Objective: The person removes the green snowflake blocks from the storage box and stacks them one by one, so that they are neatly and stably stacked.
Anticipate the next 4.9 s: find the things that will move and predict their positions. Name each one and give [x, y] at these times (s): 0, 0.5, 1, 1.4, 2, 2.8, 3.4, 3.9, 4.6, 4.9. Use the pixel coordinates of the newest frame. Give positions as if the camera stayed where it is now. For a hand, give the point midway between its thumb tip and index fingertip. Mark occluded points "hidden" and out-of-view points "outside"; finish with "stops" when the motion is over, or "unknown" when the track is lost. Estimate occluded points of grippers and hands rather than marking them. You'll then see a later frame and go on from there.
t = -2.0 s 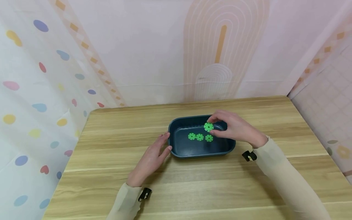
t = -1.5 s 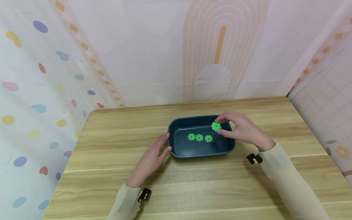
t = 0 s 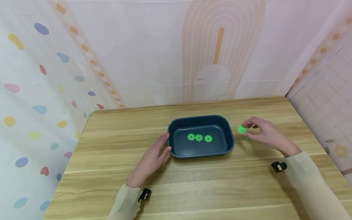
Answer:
green snowflake block: [242, 130] [246, 133] [249, 134] stops
right hand: [233, 131] [238, 134] [241, 135] [240, 136] [240, 136] [239, 136] [239, 136] [239, 136] [245, 129] [242, 128]

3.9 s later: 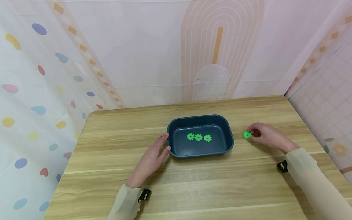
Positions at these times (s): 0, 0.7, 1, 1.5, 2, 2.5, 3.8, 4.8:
right hand: [239, 136] [244, 129] [242, 127] [228, 128] [212, 131] [200, 133] [191, 134] [189, 137]

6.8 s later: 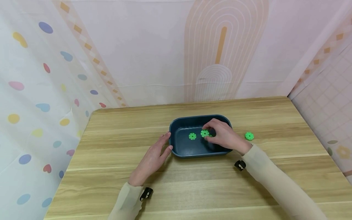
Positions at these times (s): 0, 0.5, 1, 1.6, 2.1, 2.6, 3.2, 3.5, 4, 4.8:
green snowflake block: [205, 133] [209, 132] [215, 131] [221, 130] [228, 128] [237, 128] [245, 128] [248, 128] [251, 131] [252, 132]
right hand: [196, 134] [200, 133] [205, 132] [212, 130] [219, 128] [227, 128] [234, 128] [237, 129] [241, 130] [242, 132]

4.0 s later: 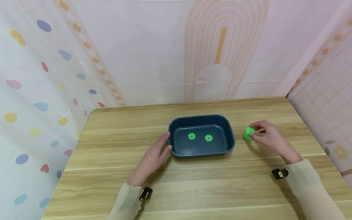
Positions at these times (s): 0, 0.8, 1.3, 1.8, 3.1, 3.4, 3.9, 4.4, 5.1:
right hand: [240, 130] [241, 132] [239, 133] [239, 134] [238, 135] [239, 134] [240, 126] [228, 125] [203, 130]

